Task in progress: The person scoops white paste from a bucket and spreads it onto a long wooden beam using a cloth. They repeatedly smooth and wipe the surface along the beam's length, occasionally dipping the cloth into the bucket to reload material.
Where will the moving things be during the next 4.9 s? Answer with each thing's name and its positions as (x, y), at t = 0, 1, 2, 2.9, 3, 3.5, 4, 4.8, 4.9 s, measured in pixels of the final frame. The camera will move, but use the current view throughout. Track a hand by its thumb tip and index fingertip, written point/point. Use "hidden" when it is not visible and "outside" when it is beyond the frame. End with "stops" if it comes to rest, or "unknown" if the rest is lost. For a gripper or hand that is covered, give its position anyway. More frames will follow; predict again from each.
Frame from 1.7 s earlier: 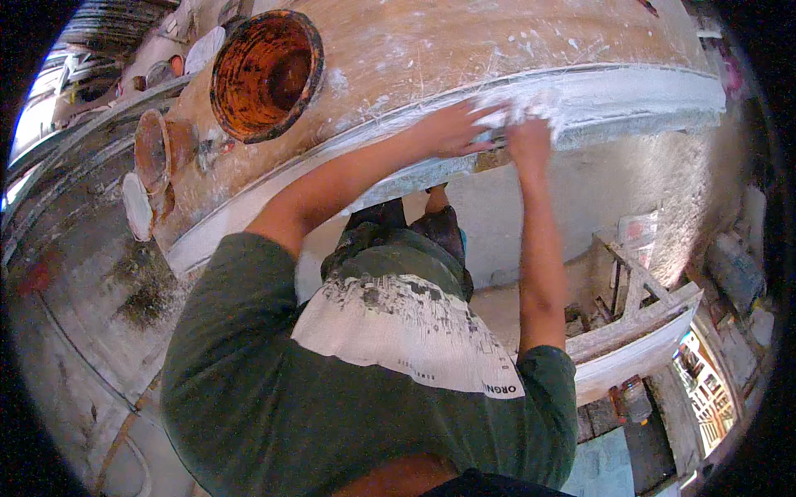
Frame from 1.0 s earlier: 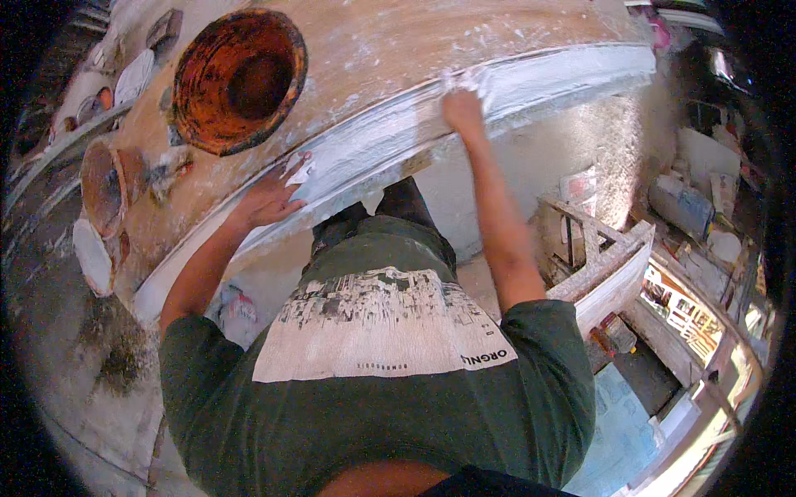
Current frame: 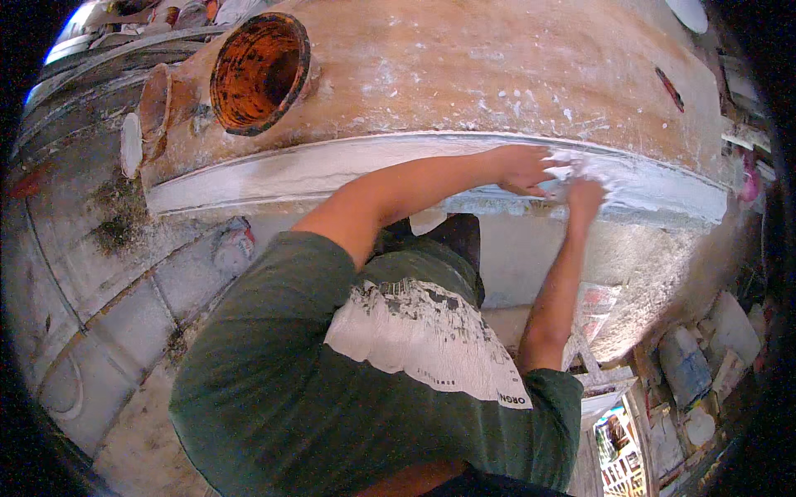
left hand: (549, 196)/(552, 175) (326, 181)/(328, 161) (622, 205)/(624, 182) (505, 187)/(509, 160) (542, 189)/(554, 160) (660, 200)/(660, 178) (692, 218)/(687, 201) (688, 208)/(688, 193) (705, 222)/(703, 209)
right hand: (573, 179)/(581, 187) (422, 124)/(428, 118) (655, 184)/(653, 188) (591, 169)/(596, 174) (626, 164)/(627, 172) (675, 184)/(672, 187) (702, 190)/(700, 197) (703, 199)/(702, 202) (715, 215)/(714, 213)

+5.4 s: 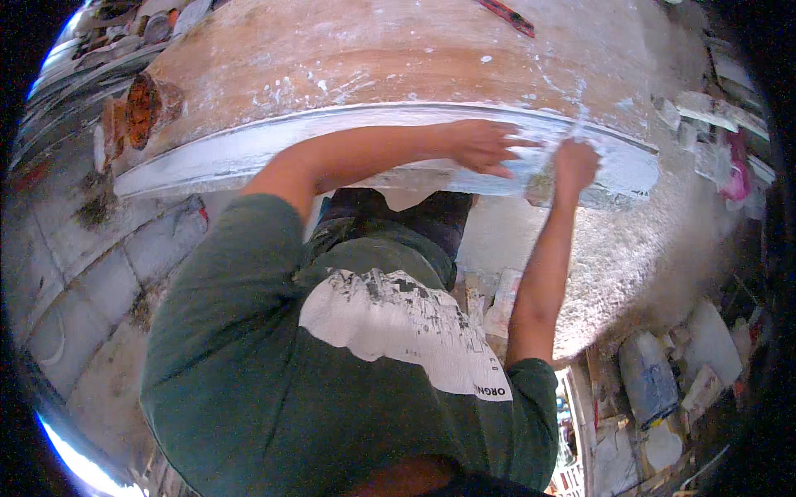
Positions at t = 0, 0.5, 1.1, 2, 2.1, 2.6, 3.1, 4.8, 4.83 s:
left hand: (510, 176)/(517, 155) (269, 163)/(278, 143) (470, 155)/(484, 131) (302, 156)/(319, 140) (262, 154)/(274, 141) (248, 156)/(254, 147) (380, 155)/(398, 141) (312, 159)/(320, 146) (319, 159)/(327, 146)
right hand: (569, 140)/(576, 151) (302, 160)/(318, 154) (584, 142)/(589, 151) (358, 159)/(387, 159) (301, 160)/(339, 139) (270, 158)/(297, 155) (482, 157)/(489, 166) (352, 161)/(369, 160) (359, 163)/(379, 161)

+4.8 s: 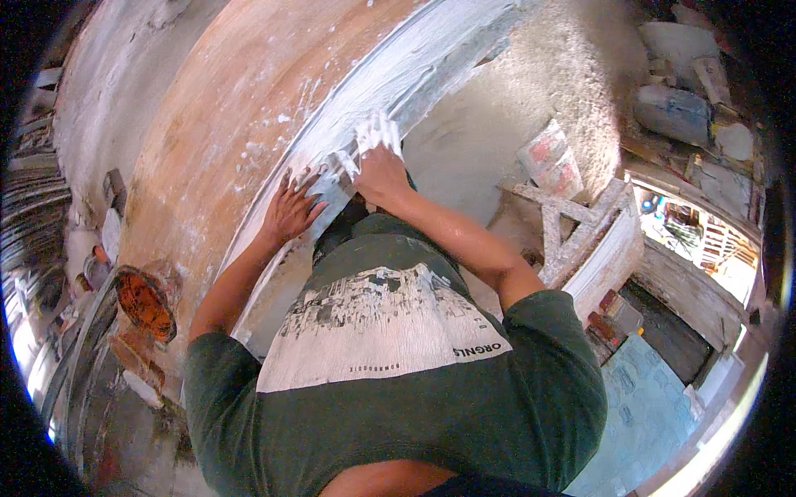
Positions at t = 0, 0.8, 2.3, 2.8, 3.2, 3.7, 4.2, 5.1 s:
left hand: (326, 204)/(320, 194) (455, 47)/(443, 40) (479, 28)/(468, 25) (486, 17)/(473, 12) (489, 27)/(478, 26) outside outside (434, 64)/(412, 55)
right hand: (353, 172)/(362, 159) (486, 30)/(486, 32) (483, 28)/(491, 33) (521, 10)/(524, 13) (496, 27)/(503, 29) outside outside (462, 40)/(470, 29)

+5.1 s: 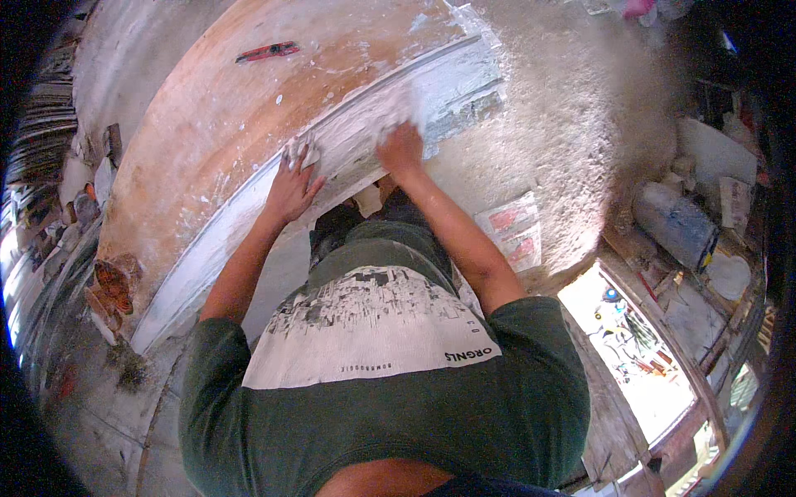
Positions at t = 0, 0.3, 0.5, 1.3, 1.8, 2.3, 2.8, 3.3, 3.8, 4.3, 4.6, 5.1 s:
left hand: (323, 178)/(314, 157) (304, 202)/(299, 187) (290, 216)/(288, 204) (272, 213)/(263, 196) (276, 207)/(271, 199) (277, 254)/(276, 243) (269, 221)/(261, 210) (211, 270)/(214, 252) (178, 326)/(182, 308) (160, 348)/(162, 336) (163, 358)/(164, 346) (165, 372)/(168, 360)
right hand: (383, 136)/(405, 118) (455, 69)/(468, 71) (421, 80)/(439, 80) (373, 97)/(388, 95) (415, 134)/(427, 120) (424, 122)/(416, 111) (329, 163)/(320, 150) (269, 192)/(249, 195) (210, 245)/(206, 239) (172, 302)/(170, 297) (156, 320)/(154, 315) (142, 337)/(143, 333)

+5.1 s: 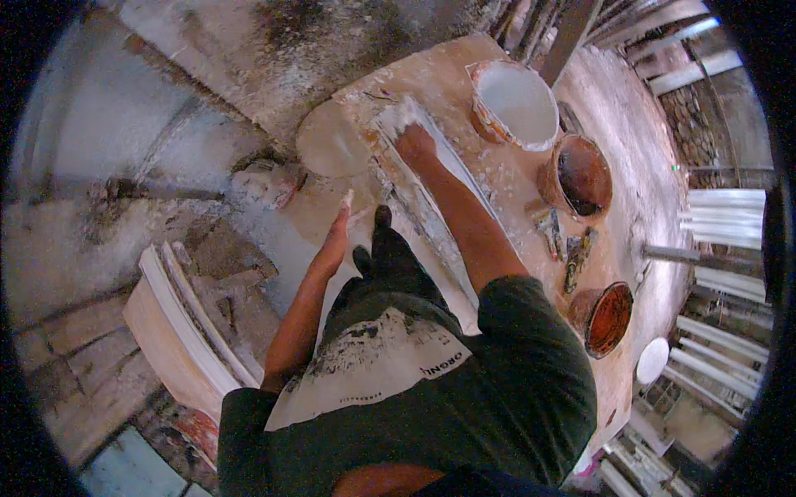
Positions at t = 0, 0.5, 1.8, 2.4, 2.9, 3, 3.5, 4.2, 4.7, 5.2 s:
left hand: (345, 207)/(351, 202) (337, 133)/(345, 135) (464, 178)/(463, 186) (525, 331)/(523, 328) (524, 438)/(522, 431) (515, 457)/(513, 449) (508, 474)/(507, 467) outside/(499, 491) (504, 495)/(503, 487) (505, 496)/(507, 488)
right hand: (405, 140)/(409, 141) (415, 183)/(420, 180) (482, 281)/(491, 284) (372, 430)/(374, 428) (348, 459)/(346, 456) (353, 471)/(349, 468) outside outside outside outside

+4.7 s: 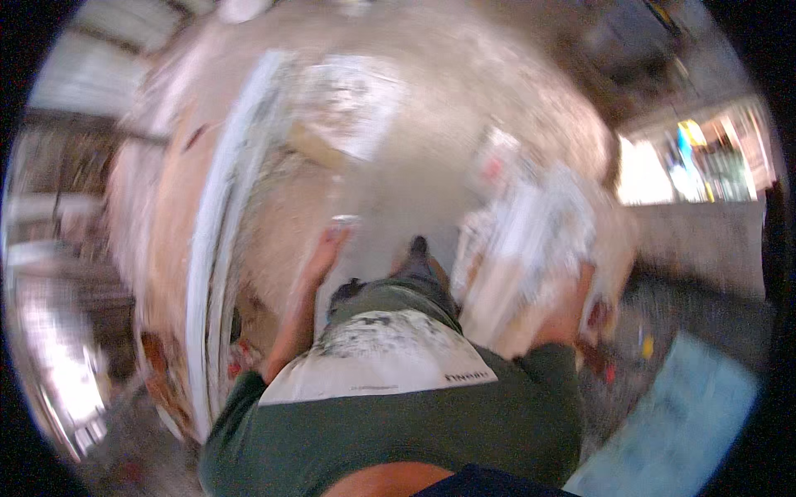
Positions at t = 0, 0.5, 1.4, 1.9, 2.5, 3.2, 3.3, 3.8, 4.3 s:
flat white plaster-coated scraper: (576, 203) (576, 203) (335, 189) (216, 423) (231, 480) (216, 460) (209, 454) (213, 452) (208, 458)
left hand: (347, 228)/(346, 226) (342, 231)/(338, 222) (252, 287)/(251, 275) (222, 419)/(225, 421) (253, 482)/(252, 480) (232, 462)/(235, 458) (224, 456)/(229, 453) (227, 454)/(235, 451) (223, 460)/(230, 458)
right hand: (581, 251)/(581, 256) (569, 233)/(575, 237) (364, 193)/(363, 181) (226, 390)/(219, 396) (225, 454)/(220, 457) (198, 426)/(194, 421) (198, 442)/(195, 437) (216, 423)/(213, 421) (207, 437)/(205, 435)

